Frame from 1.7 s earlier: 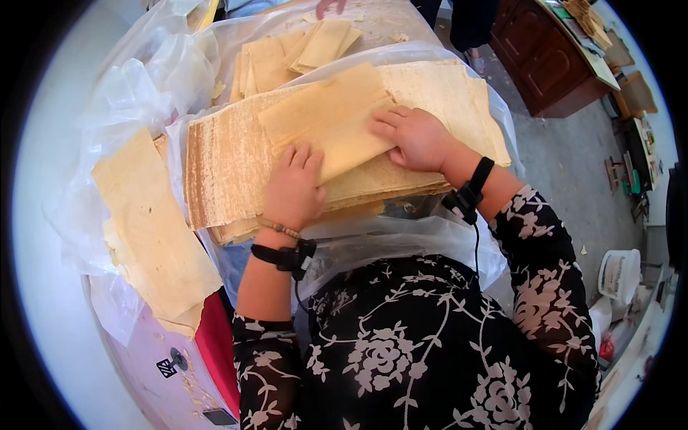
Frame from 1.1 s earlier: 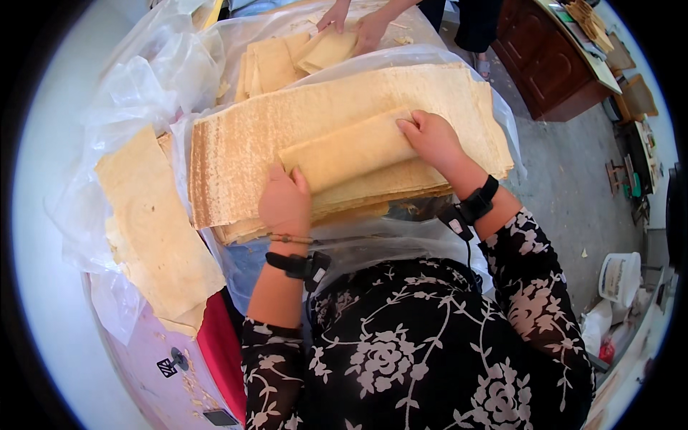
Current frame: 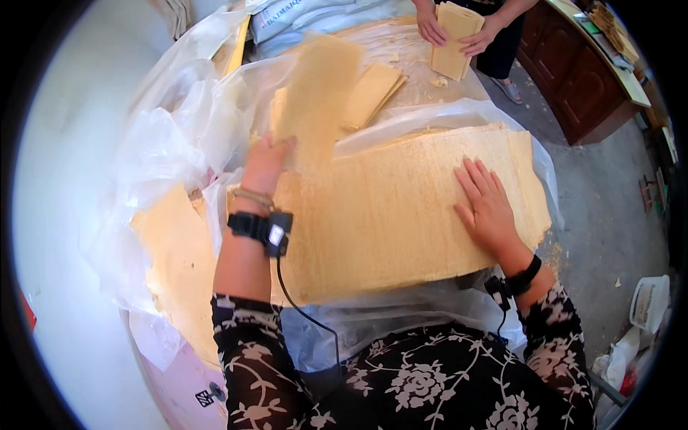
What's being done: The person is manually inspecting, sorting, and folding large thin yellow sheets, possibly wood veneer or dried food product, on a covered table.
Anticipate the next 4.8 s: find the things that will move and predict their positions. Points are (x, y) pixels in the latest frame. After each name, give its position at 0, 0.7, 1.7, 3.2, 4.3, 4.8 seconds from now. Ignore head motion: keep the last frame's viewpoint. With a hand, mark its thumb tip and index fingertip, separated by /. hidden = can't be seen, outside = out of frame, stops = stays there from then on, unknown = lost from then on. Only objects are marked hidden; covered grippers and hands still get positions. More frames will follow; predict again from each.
thin yellow sheet: (319, 102) (301, 114) stops
thin yellow sheet with brown-streaked end: (387, 210) (387, 210) (469, 203) (452, 208) (403, 233) (380, 241)
left hand: (294, 138)/(292, 135) (464, 264)/(475, 230) (465, 242)/(467, 236) (490, 215)/(487, 208) (488, 290)/(502, 279) (489, 207)/(483, 180)
right hand: (461, 204)/(461, 169) (490, 194)/(482, 181) (525, 227)/(512, 223) (501, 223)/(493, 225) (513, 183)/(492, 186) (517, 181)/(497, 179)

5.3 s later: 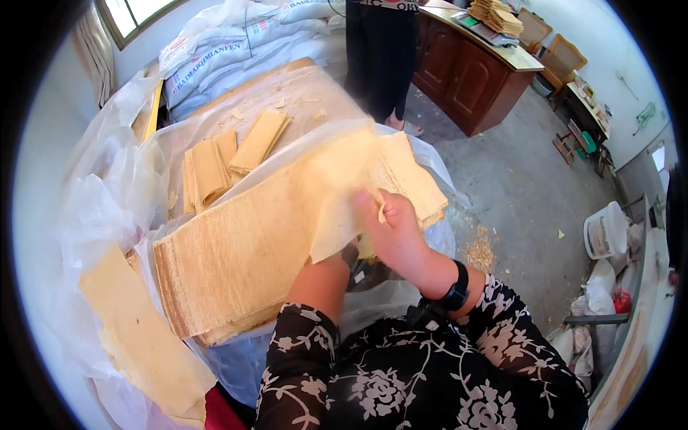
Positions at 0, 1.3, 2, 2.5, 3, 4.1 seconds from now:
thin yellow sheet with brown-streaked end: (274, 231) (266, 248) (237, 239) (233, 203) (247, 228) (306, 247)
left hand: (371, 196)/(361, 173) (346, 219)/(330, 207) (300, 248)/(281, 230) (256, 244)/(246, 234) (167, 283)/(180, 262) (239, 249)/(230, 232)
right hand: (358, 196)/(348, 204) (359, 288)/(361, 278) (261, 138)/(242, 119) outside (540, 6)/outside (400, 262)/(384, 261)

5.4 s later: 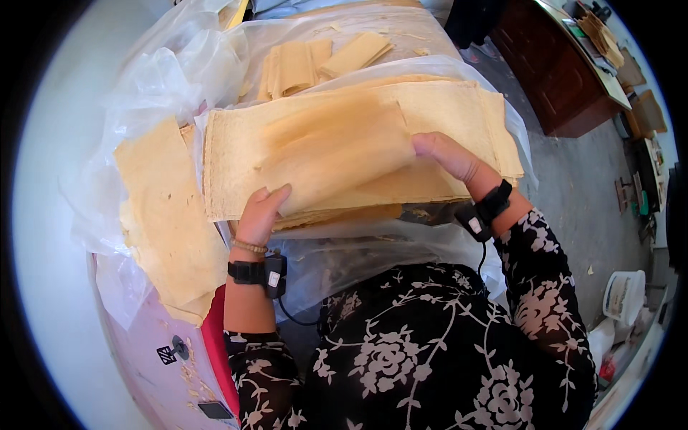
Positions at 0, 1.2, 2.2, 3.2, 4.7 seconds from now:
thin yellow sheet with brown-streaked end: (335, 153) (346, 167) (340, 167) (323, 55) (323, 55)
left hand: (284, 188)/(288, 194) (284, 178)/(287, 187) (324, 199)/(315, 163) (434, 200)/(449, 164) (444, 203)/(450, 181)
right hand: (408, 142)/(397, 147) (406, 149)/(408, 151) (368, 169)/(361, 140) (461, 132)/(456, 122) (474, 212)/(468, 194)

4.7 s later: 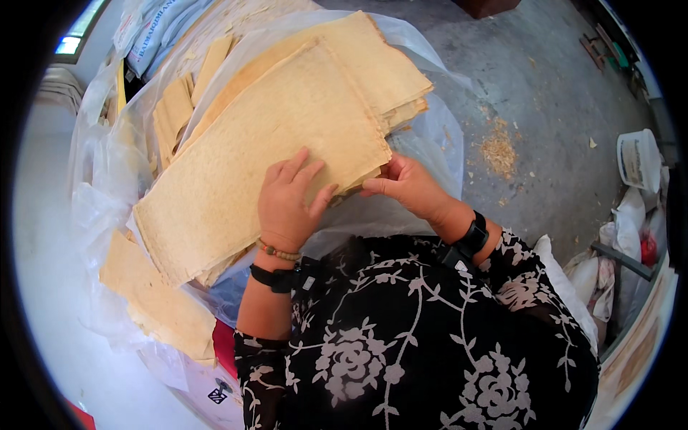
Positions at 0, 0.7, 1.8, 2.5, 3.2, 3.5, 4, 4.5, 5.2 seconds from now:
thin yellow sheet: (261, 156) (255, 153) (257, 155) (259, 146) (234, 158) (232, 151) (188, 163) (194, 173) (203, 137)
left hand: (327, 187)/(319, 162) (354, 165)/(348, 153) (347, 150)/(342, 148) (289, 132)/(286, 135) (273, 143)/(272, 148) (234, 157)/(235, 157) (107, 240)/(118, 232) (116, 265)/(121, 253) (201, 281)/(145, 228)
right hand: (366, 180)/(356, 158) (369, 156)/(355, 167) (366, 148)/(358, 156) (359, 133)/(359, 144) (298, 122)/(301, 97) (293, 118)/(296, 82) (301, 99)/(311, 72) (242, 178)/(234, 144) (262, 220)/(247, 188)

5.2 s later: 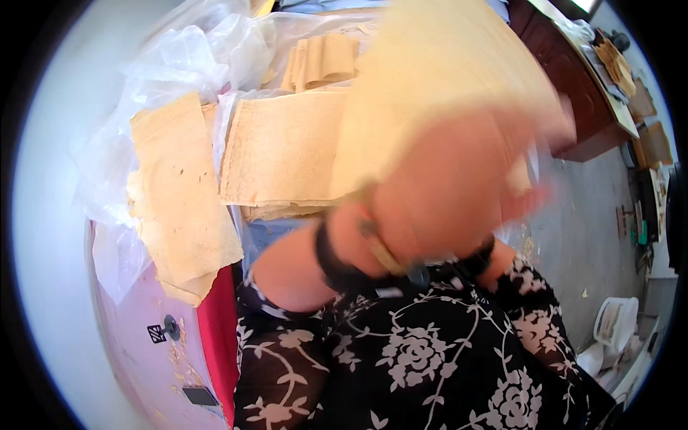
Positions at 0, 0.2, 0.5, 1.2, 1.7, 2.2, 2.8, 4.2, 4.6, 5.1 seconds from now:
thin yellow sheet: (392, 97) (350, 153) (352, 134) (346, 84) (348, 79) (415, 142) (383, 166) (375, 168) (343, 149) (338, 147)
left hand: (548, 190)/(554, 140) (433, 269)/(435, 262) (383, 186)/(369, 176) (260, 133)/(257, 127) (251, 137)/(258, 131) (281, 177)/(275, 177) (239, 205)/(249, 209) (315, 222)/(337, 222) (287, 177)/(293, 182) (295, 178)/(279, 161)
right hand: (390, 196)/(389, 163) (425, 179)/(406, 180) (420, 111)/(406, 126) (489, 17)/outside unknown

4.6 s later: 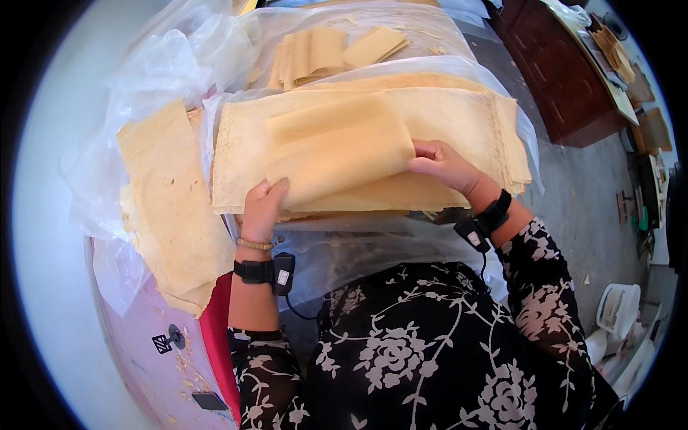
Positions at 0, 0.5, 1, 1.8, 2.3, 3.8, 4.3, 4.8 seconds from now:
thin yellow sheet: (339, 148) (333, 144) (361, 162) (357, 152) (367, 45) (416, 47) stops
thin yellow sheet: (435, 120) (435, 120) (435, 120) (435, 120) (435, 120) (400, 143) (396, 141) (406, 135)
left hand: (283, 179)/(289, 183) (291, 179)/(274, 162) (311, 193)/(311, 188) (361, 192)/(351, 151) (314, 94)/(314, 82) (446, 192)/(459, 179) (467, 175)/(471, 169) (462, 164)/(471, 155)
right hand: (405, 158)/(397, 164) (370, 196)/(357, 168) (424, 163)/(424, 162) (372, 176)/(368, 145) (445, 136)/(452, 109) (485, 198)/(479, 191) (475, 187)/(463, 194) (477, 180)/(462, 188)

